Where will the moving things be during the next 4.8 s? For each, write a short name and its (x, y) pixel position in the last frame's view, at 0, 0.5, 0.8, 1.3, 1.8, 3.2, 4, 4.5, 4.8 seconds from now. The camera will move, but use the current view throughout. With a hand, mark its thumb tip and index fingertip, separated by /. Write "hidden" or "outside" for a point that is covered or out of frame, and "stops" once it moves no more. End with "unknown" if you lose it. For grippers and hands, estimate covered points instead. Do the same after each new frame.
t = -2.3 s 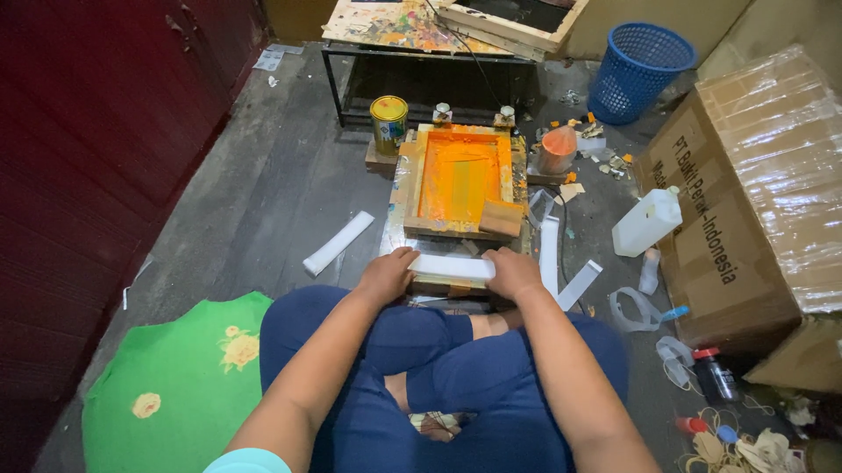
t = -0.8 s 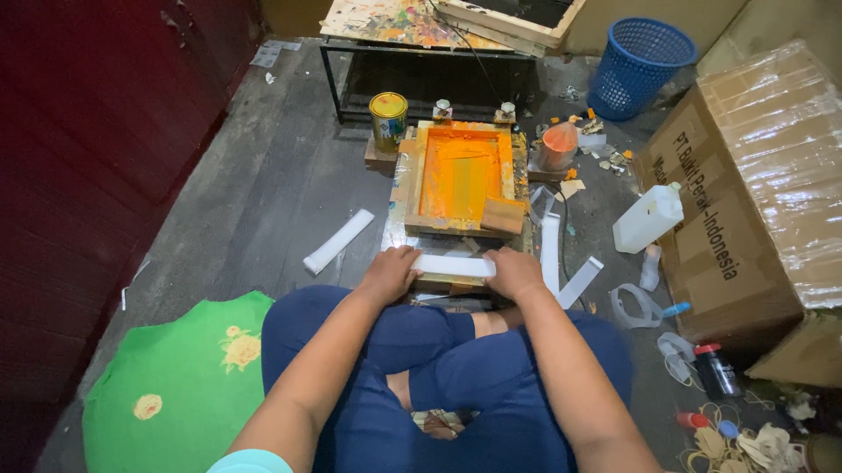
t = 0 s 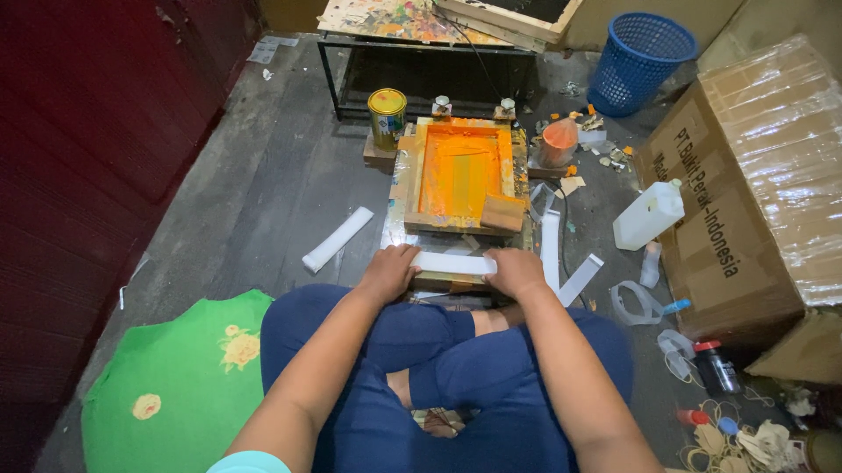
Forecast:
translucent plastic strip: hidden hidden hidden hidden hidden (455, 249) (458, 243) (460, 231) (460, 232)
stack of white plastic strips: (454, 264) (454, 259) (452, 258) (454, 257) (455, 254) (446, 237) (445, 230) stops
left hand: (417, 266)/(419, 248) (417, 264)/(419, 247) (417, 262)/(420, 246) (416, 263)/(419, 245) (420, 265)/(421, 244) (420, 258)/(422, 237) (415, 251)/(418, 234) (413, 239)/(409, 221) (409, 234)/(409, 225)
right hand: (490, 276)/(490, 257) (491, 275)/(489, 259) (491, 274)/(491, 257) (491, 273)/(490, 256) (493, 270)/(493, 252) (494, 265)/(493, 244) (494, 264)/(491, 251) (489, 246)/(491, 242) (489, 239)/(490, 232)

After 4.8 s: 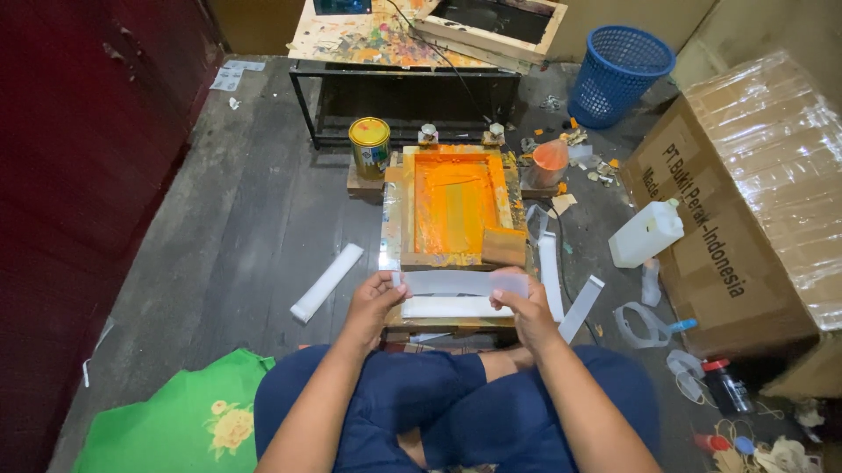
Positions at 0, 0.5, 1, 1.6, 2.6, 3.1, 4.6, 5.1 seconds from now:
translucent plastic strip: (460, 282) (479, 298) (493, 307) (462, 299) (418, 283) (401, 294) (440, 277) (442, 273)
left hand: (406, 288)/(404, 277) (421, 297)/(417, 290) (436, 310)/(430, 300) (405, 294)/(403, 285) (388, 279)/(392, 279) (421, 298)/(427, 283) (385, 276)/(380, 271) (384, 277)/(378, 274)
right hand: (493, 289)/(493, 280) (452, 300)/(447, 290) (448, 299)/(439, 290) (461, 291)/(450, 283) (470, 287)/(460, 275) (453, 304)/(454, 296) (490, 280)/(490, 273) (493, 278)/(491, 272)

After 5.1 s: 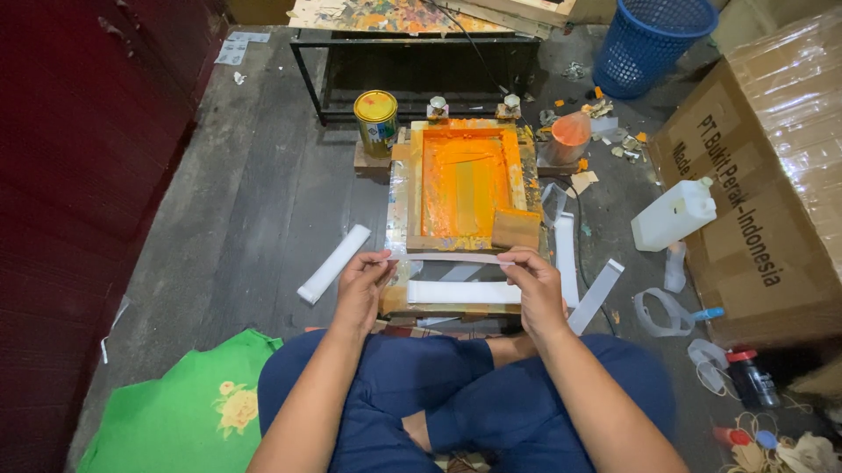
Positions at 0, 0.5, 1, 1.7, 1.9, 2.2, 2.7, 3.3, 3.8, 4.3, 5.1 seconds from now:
translucent plastic strip: (447, 258) (450, 260) (452, 262) (460, 263) (471, 269) (487, 276) (498, 298) (492, 295) (485, 296) (464, 289) (424, 274)
left hand: (387, 261)/(381, 258) (388, 265)/(382, 262) (385, 267)/(391, 253) (401, 269)/(396, 255) (406, 274)/(404, 258) (421, 288)/(421, 266) (435, 314)/(444, 290) (433, 303)/(440, 289) (426, 288)/(418, 280) (408, 275)/(395, 265) (375, 257)/(363, 249)
right hand: (502, 264)/(499, 258) (514, 265)/(504, 260) (501, 266)/(506, 255) (489, 267)/(488, 244) (484, 272)/(477, 251) (472, 280)/(463, 261) (454, 297)/(446, 279) (455, 295)/(446, 280) (458, 293)/(450, 277) (464, 288)/(455, 272) (465, 286)/(457, 266)

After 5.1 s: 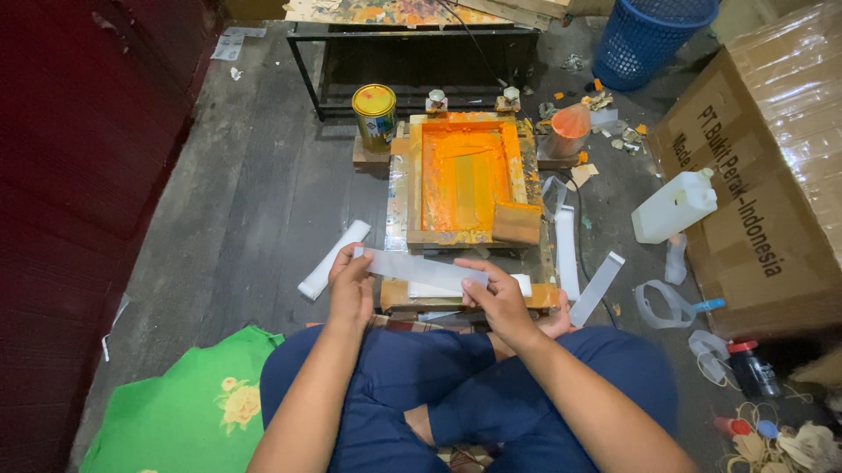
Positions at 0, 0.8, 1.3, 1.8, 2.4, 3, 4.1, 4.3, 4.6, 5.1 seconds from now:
translucent plastic strip: (422, 269) (417, 264) (418, 263) (419, 260) (404, 280) (409, 276) (460, 273) (453, 271) (453, 263) (464, 272)
left hand: (373, 253)/(361, 246) (364, 248)/(356, 246) (367, 250)/(359, 246) (369, 247)/(370, 234) (434, 292)/(444, 264) (420, 280)/(430, 261) (409, 271)/(412, 260) (408, 268)/(407, 258) (406, 267)/(402, 259) (434, 296)/(429, 286)
right hand: (464, 281)/(456, 261) (470, 274)/(463, 261) (473, 273)/(467, 259) (478, 270)/(472, 257) (467, 286)/(467, 274) (471, 282)/(472, 270) (515, 267)/(513, 254) (505, 265)/(502, 247) (482, 275)/(492, 245) (492, 260)/(503, 242)

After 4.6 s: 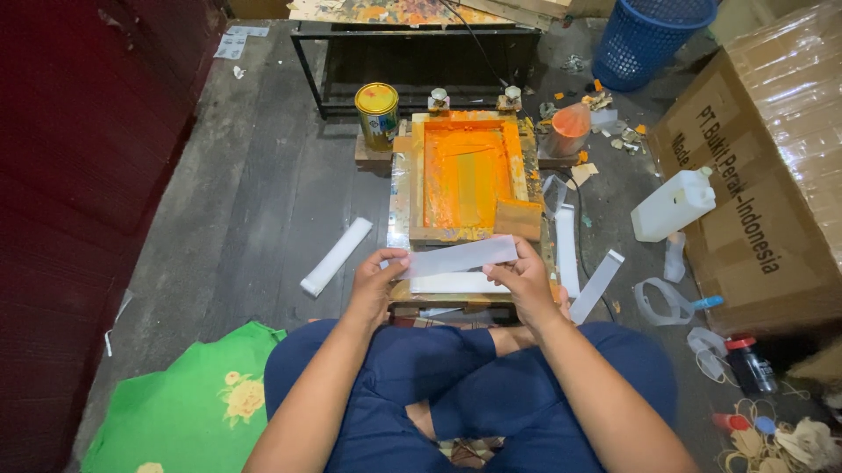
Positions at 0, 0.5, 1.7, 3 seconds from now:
translucent plastic strip: (454, 258) (465, 267) (448, 283) (466, 221)
wooden printing screen with orange ink: (470, 176) (470, 176) (471, 177) (481, 140)
wooden squeegee: (518, 218) (518, 218) (515, 220) (538, 158)
left hand: (408, 262)/(404, 254) (436, 290)/(430, 280) (436, 303)/(434, 285) (460, 242)/(447, 228)
right hand: (483, 268)/(493, 240) (493, 254)/(504, 237) (504, 247)/(503, 208) (513, 189)/(530, 158)

